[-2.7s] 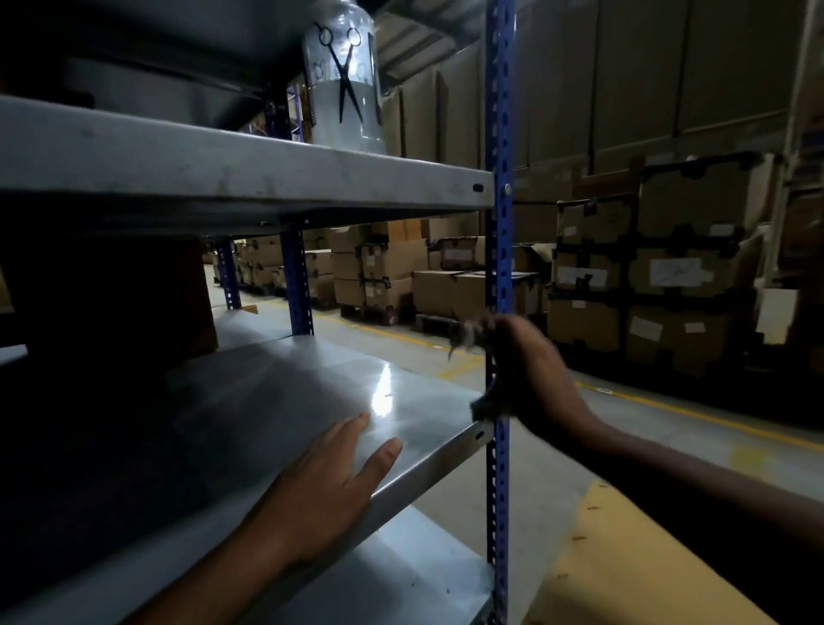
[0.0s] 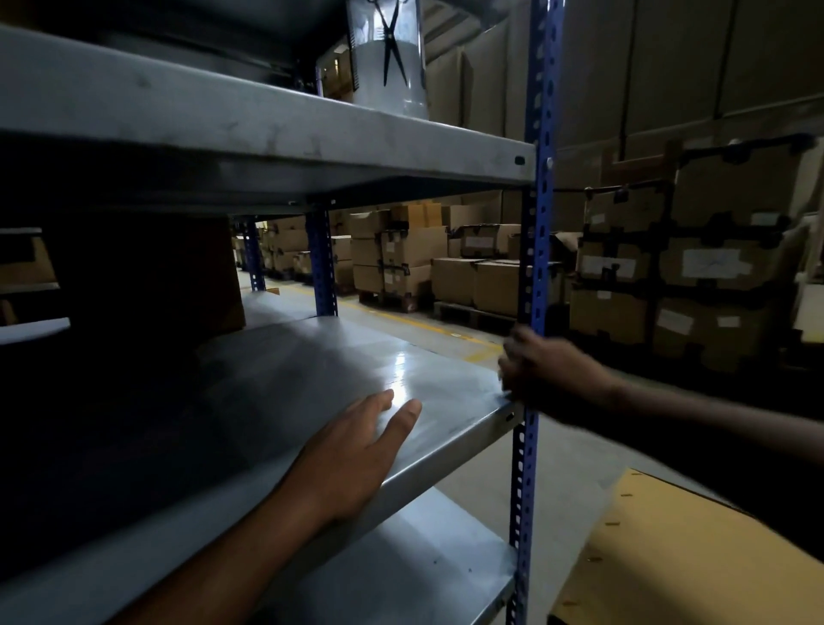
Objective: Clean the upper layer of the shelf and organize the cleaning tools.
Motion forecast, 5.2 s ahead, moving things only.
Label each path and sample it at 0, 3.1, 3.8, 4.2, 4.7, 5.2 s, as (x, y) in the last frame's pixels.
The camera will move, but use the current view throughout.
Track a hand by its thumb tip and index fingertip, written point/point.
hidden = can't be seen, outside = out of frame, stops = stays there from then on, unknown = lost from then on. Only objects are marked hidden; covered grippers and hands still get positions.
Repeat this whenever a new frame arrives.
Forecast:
small grey cleaning rag: (510, 367) (456, 401) (391, 462) (198, 570) (244, 514) (192, 545)
left hand: (416, 403)/(403, 384) outside/(105, 528) outside/(90, 545) outside/(86, 533) outside outside
right hand: (503, 369)/(501, 354) (454, 399)/(461, 406) (414, 449)/(400, 457) (218, 552)/(223, 553) (242, 507)/(275, 529) (197, 567)/(194, 537)

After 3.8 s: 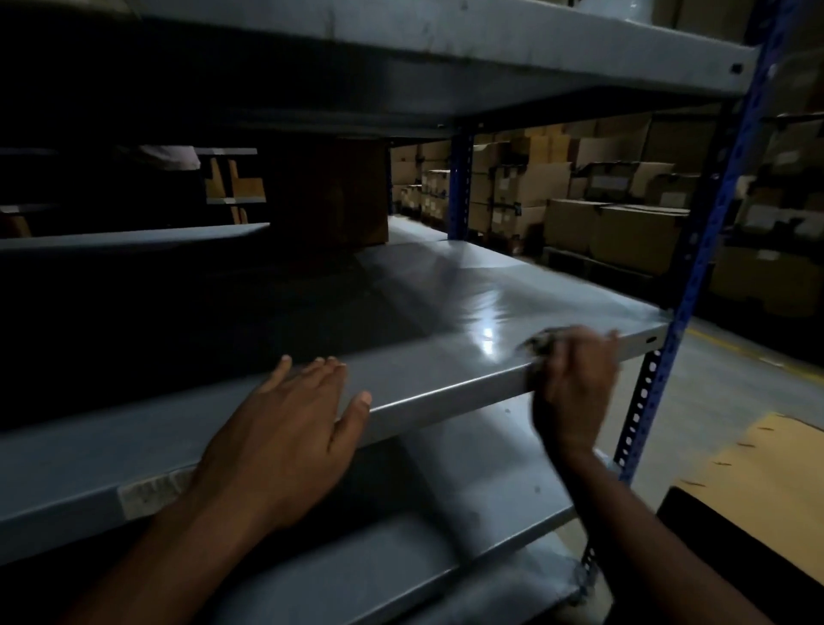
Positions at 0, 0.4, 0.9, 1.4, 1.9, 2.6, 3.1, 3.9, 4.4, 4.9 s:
small grey cleaning rag: (543, 348) (416, 379) (439, 356) (399, 371) (254, 418) (294, 402) (207, 405) outside outside outside
left hand: (363, 399)/(353, 350) (357, 394)/(353, 341) (115, 468)/(108, 433) (110, 471)/(101, 435) (111, 472)/(106, 438) (103, 474)/(97, 433) outside outside outside outside
right hand: (568, 339)/(551, 346) (431, 370)/(429, 375) (442, 349)/(457, 372) (405, 384)/(397, 368) (270, 416)/(278, 411) (309, 386)/(317, 393) (219, 420)/(234, 406) outside outside/(20, 481) outside

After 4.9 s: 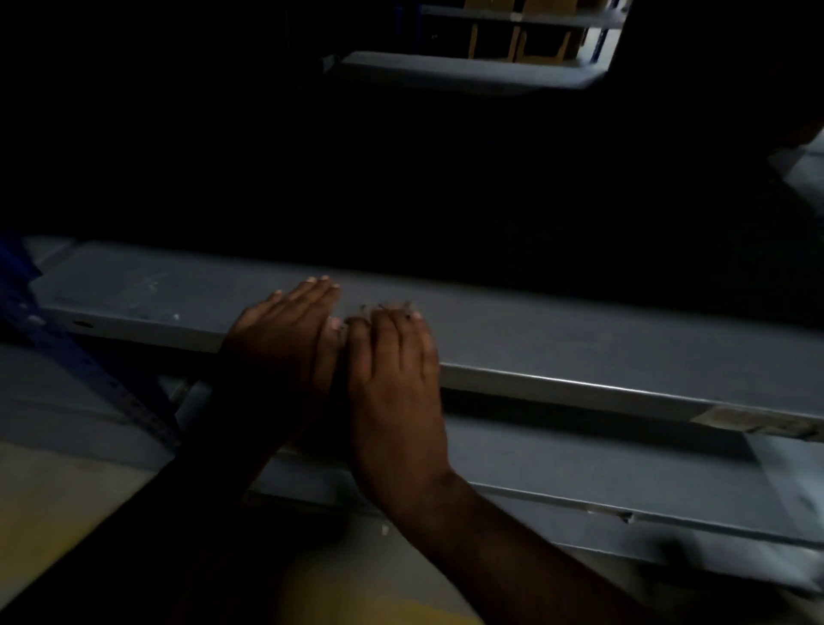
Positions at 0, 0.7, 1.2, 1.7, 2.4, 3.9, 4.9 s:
small grey cleaning rag: (373, 313) (567, 356) (369, 344) (502, 332) (556, 325) (551, 319) (474, 341)
left hand: (333, 313)/(329, 286) (338, 327)/(322, 288) (320, 325)/(325, 300) (320, 323)/(320, 299) (323, 326)/(322, 309) (268, 351)/(271, 296) (241, 357)/(225, 297)
right hand: (358, 376)/(365, 321) (562, 392)/(576, 359) (382, 363)/(398, 327) (514, 338)/(522, 358) (544, 329)/(565, 318) (554, 318)/(577, 317) (492, 354)/(502, 354)

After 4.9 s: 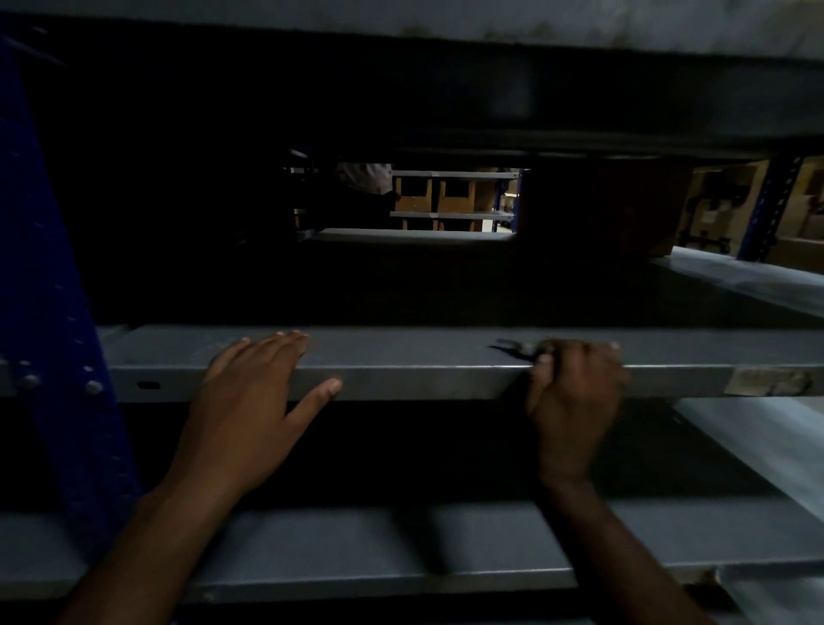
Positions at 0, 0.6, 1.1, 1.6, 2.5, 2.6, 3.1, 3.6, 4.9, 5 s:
small grey cleaning rag: (534, 352) (529, 338) (285, 346) (332, 335) (183, 355) (191, 358) (185, 339) (150, 359) (429, 351) (395, 351)
left hand: (337, 382)/(302, 346) (292, 376)/(273, 335) (286, 375)/(269, 333) (250, 369)/(225, 325) (204, 392)/(199, 324) (208, 386)/(183, 313) (113, 320)/(105, 292) (99, 339)/(13, 270) (100, 314)/(13, 273) (93, 313)/(10, 270)
right hand: (556, 354)/(559, 360) (544, 342)/(547, 350) (290, 351)/(299, 344) (320, 347)/(343, 345) (189, 370)/(205, 378) (201, 366)/(215, 367) (188, 340)/(215, 339) (170, 364)/(165, 356) (448, 384)/(455, 345) (390, 367)/(417, 351)

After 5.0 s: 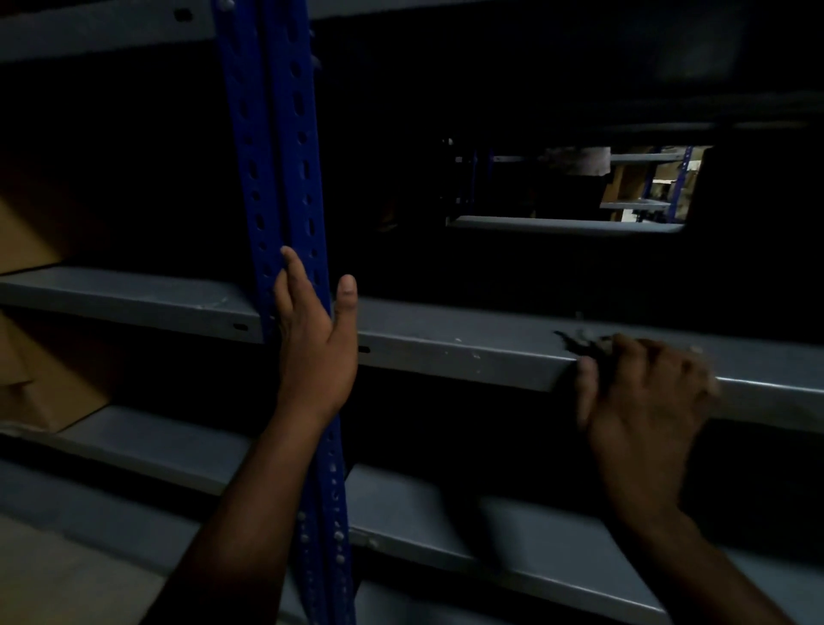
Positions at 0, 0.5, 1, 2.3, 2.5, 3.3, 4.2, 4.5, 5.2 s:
small grey cleaning rag: (600, 347) (353, 334) (419, 336) (280, 123) (277, 98) (301, 294) (327, 344) (509, 323) (349, 328)
left hand: (345, 281)/(284, 240) (320, 289)/(288, 248) (316, 280)/(285, 240) (279, 277)/(282, 247) (272, 276)/(283, 246) (209, 279)/(279, 267) (237, 289)/(302, 299) (296, 279)/(312, 268) (264, 274)/(317, 277)
right hand: (596, 363)/(625, 350) (385, 357)/(374, 321) (449, 357)/(447, 320) (338, 125)/(269, 82) (347, 123)/(280, 75) (330, 341)/(296, 317) (369, 375)/(341, 356) (516, 321)/(523, 322) (361, 329)/(363, 330)

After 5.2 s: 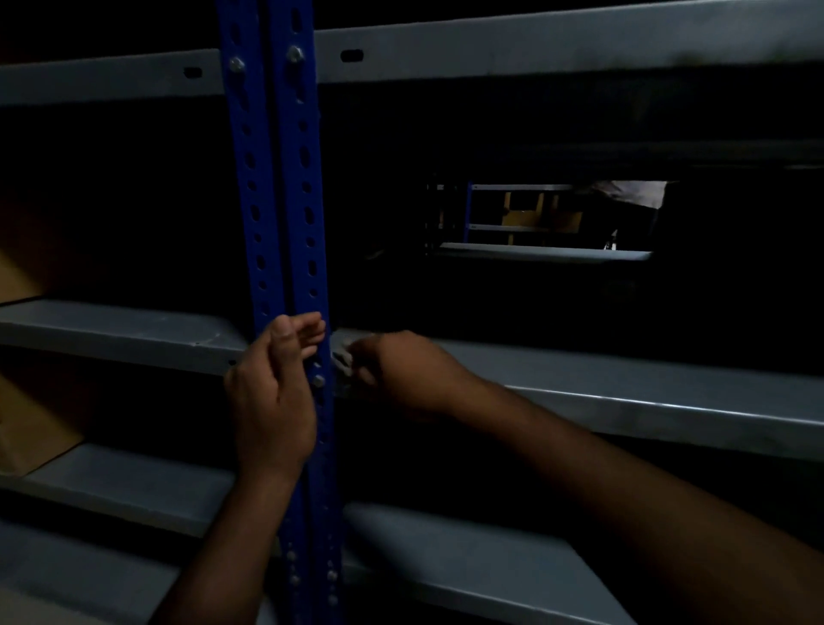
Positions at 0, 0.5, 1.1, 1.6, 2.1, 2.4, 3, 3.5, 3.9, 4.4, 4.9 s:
small grey cleaning rag: (346, 363) (545, 315) (471, 355) (479, 335) (444, 356) (411, 357) (412, 358) (648, 368) (569, 276) (599, 389) hidden
left hand: (272, 319)/(318, 316) (453, 343)/(457, 348) (442, 332)/(446, 343) (423, 319)/(417, 317) (376, 312)/(377, 316) (374, 309)/(380, 314) (390, 299)/(414, 318) (489, 328)/(497, 344) (451, 322)/(464, 335) (434, 328)/(430, 356) (382, 298)/(410, 307)
right hand: (358, 365)/(359, 365) (566, 320)/(553, 339) (495, 355)/(463, 337) (483, 330)/(477, 321) (448, 372)/(449, 343) (411, 354)/(431, 367) (413, 364)/(439, 374) (601, 319)/(636, 338) (561, 250)/(573, 274) (620, 399)/(617, 376) (400, 360)/(413, 379)

